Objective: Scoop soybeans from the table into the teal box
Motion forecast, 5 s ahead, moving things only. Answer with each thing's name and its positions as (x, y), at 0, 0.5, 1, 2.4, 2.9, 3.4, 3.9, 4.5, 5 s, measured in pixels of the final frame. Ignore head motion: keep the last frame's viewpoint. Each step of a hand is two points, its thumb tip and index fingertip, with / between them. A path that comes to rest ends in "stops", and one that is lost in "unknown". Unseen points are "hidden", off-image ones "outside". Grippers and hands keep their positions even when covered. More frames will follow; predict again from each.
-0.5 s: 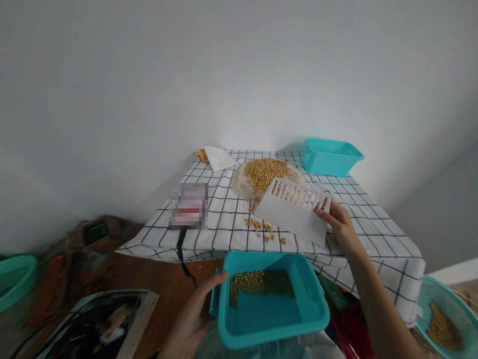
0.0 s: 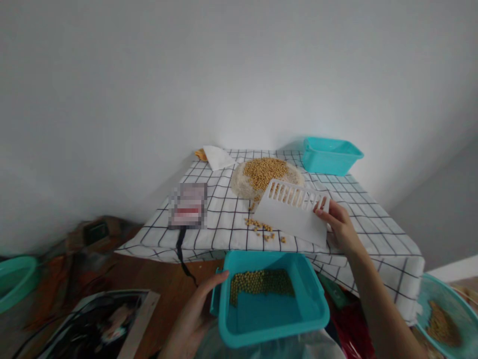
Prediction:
white slotted plastic scraper: (293, 210) (292, 212) (290, 209) (288, 206) (293, 205) (295, 205) (294, 208) (301, 212) (308, 215)
right hand: (316, 211)/(315, 211) (315, 212)/(314, 212) (315, 210)/(312, 209) (312, 210)/(309, 209) (314, 208)/(310, 203) (317, 207)/(312, 201) (317, 208)/(313, 203) (322, 210)/(323, 210) (330, 210)/(332, 215)

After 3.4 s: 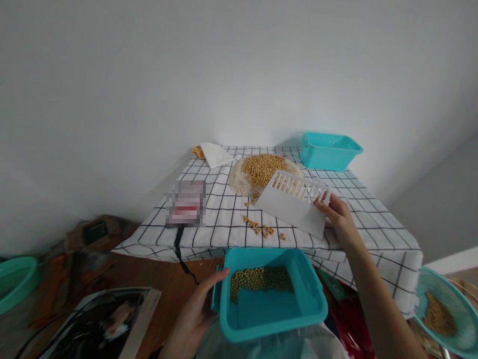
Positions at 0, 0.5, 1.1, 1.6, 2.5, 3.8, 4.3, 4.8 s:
white slotted plastic scraper: (294, 201) (293, 204) (299, 208) (307, 211) (304, 212) (293, 209) (291, 202) (288, 201)
right hand: (316, 203)/(311, 197) (316, 204)/(312, 199) (321, 206)/(321, 205) (329, 206)/(331, 211) (325, 206)/(326, 210) (315, 205)/(312, 204) (316, 203)/(311, 200) (312, 203)/(306, 200)

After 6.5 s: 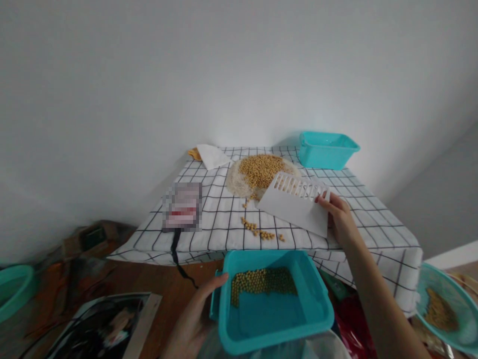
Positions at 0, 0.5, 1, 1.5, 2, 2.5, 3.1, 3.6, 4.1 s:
white slotted plastic scraper: (295, 202) (295, 198) (298, 195) (292, 191) (285, 191) (282, 195) (283, 195) (285, 198) (285, 198)
teal box with side latches: (273, 298) (273, 297) (272, 297) (273, 295) (264, 294) stops
left hand: (228, 274)/(227, 279) (227, 278)/(228, 276) (229, 275)/(231, 275) (229, 275)/(232, 274) (215, 273)/(218, 279) (219, 274)/(223, 275) stops
right hand: (319, 199)/(315, 198) (320, 199)/(315, 199) (321, 197)/(315, 194) (315, 197)/(309, 191) (306, 193)/(301, 187) (305, 197)/(300, 193) (306, 197)/(301, 192) (308, 197)/(303, 195) (308, 198)/(303, 196)

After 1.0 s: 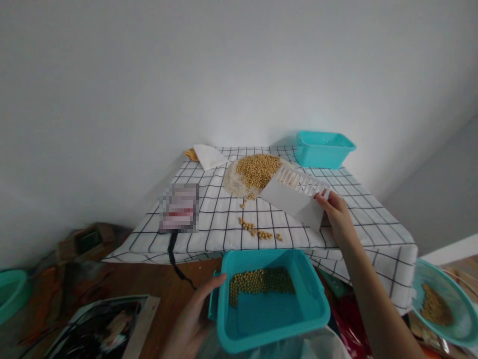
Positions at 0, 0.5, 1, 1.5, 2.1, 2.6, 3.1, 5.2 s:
white slotted plastic scraper: (295, 194) (289, 190) (282, 191) (279, 195) (280, 195) (282, 198) (282, 198) (276, 206)
left hand: (227, 276)/(228, 276) (227, 277)/(230, 275) (212, 275)/(216, 280) (217, 275)/(221, 277) (218, 276)/(221, 277) stops
right hand: (318, 197)/(312, 194) (312, 196)/(306, 190) (303, 193)/(298, 187) (302, 196)/(297, 192) (303, 197)/(298, 192) (305, 197)/(300, 194) (305, 198)/(300, 195) (300, 203)/(295, 203)

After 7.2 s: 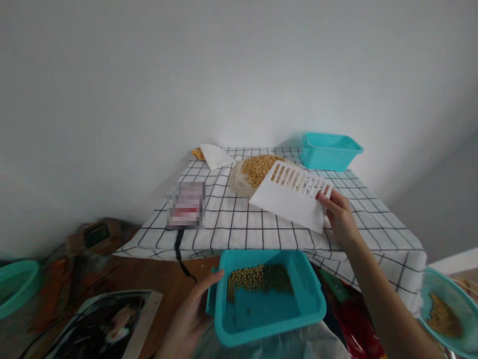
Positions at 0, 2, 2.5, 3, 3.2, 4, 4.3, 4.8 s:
white slotted plastic scraper: (292, 195) (255, 159) (274, 151) (283, 164) (281, 166) (285, 169) (285, 169) (282, 173)
left hand: (226, 273)/(226, 272) (227, 270)/(233, 275) (225, 272)/(231, 281) (226, 275)/(228, 275) (228, 273)/(232, 273) (233, 273)/(237, 272) (234, 271)/(239, 271) (235, 273)/(241, 271)
right hand: (318, 197)/(314, 196) (269, 153)/(268, 155) (296, 149)/(290, 147) (299, 162)/(295, 160) (300, 164)/(296, 161) (305, 168)/(301, 164) (306, 168)/(301, 164) (303, 170)/(298, 165)

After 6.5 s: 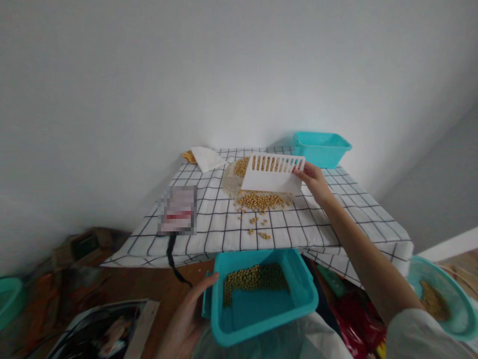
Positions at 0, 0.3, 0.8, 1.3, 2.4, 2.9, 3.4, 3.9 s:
white slotted plastic scraper: (273, 174) (273, 174) (272, 177) (273, 176) (367, 211) (342, 224) (317, 236) (323, 218)
teal box with side latches: (262, 293) (261, 294) (261, 293) (262, 293) (284, 295) (277, 295) (275, 294) (271, 293)
left hand: (222, 274)/(227, 270) (223, 275)/(227, 272) (221, 276)/(225, 270) (222, 274)/(226, 271) (238, 279)/(238, 279) (233, 276)/(236, 275) (229, 276)/(231, 274) (228, 276)/(230, 273)
right hand: (294, 171)/(289, 166) (294, 172)/(289, 168) (292, 174)/(286, 169) (293, 173)/(288, 168) (390, 208)/(390, 204) (366, 225)/(362, 224) (343, 230)/(341, 230) (348, 221)/(345, 219)

